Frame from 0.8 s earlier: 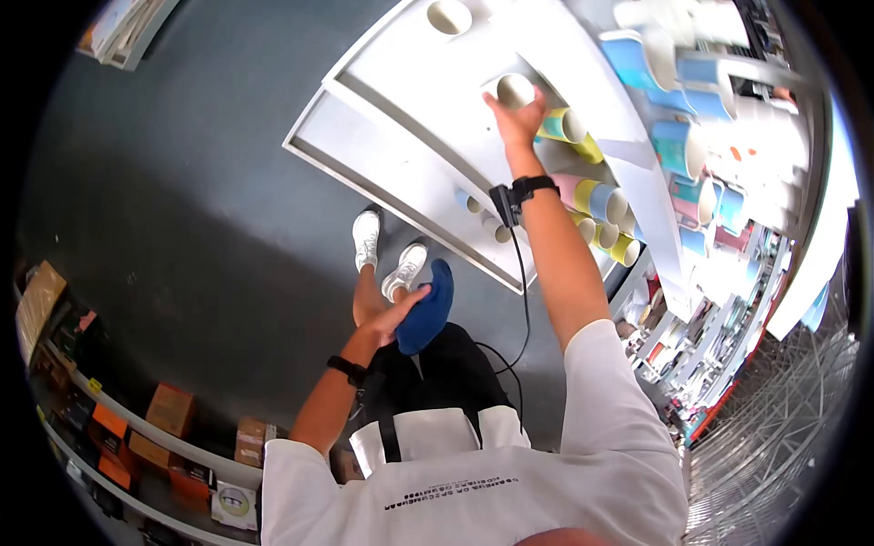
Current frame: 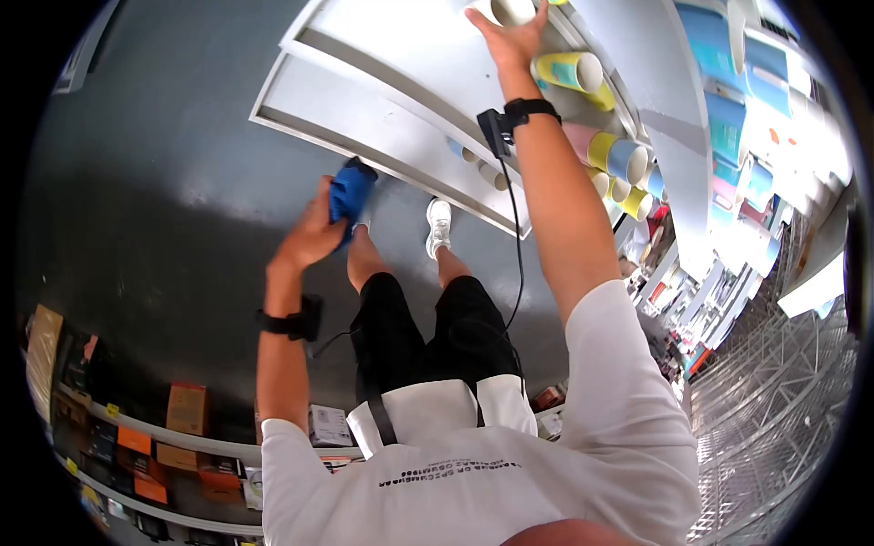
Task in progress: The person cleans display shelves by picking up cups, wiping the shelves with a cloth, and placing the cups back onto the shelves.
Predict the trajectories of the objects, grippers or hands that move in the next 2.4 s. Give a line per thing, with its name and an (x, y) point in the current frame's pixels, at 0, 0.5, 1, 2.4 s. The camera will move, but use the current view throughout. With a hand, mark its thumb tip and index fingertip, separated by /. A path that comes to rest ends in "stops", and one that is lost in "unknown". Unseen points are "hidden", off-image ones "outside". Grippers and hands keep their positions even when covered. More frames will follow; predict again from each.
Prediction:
blue cleaning cloth: (350, 195) (478, 132) (480, 138) (393, 102)
yellow cup: (597, 182) (597, 182) (600, 183) (456, 47)
left hand: (328, 219)/(333, 178) (465, 152)/(467, 126) (465, 155)/(482, 132) (455, 120)/(441, 83)
right hand: (467, 7)/outside (557, 208)/(585, 214) (578, 176)/(601, 188) (417, 67)/(488, 18)

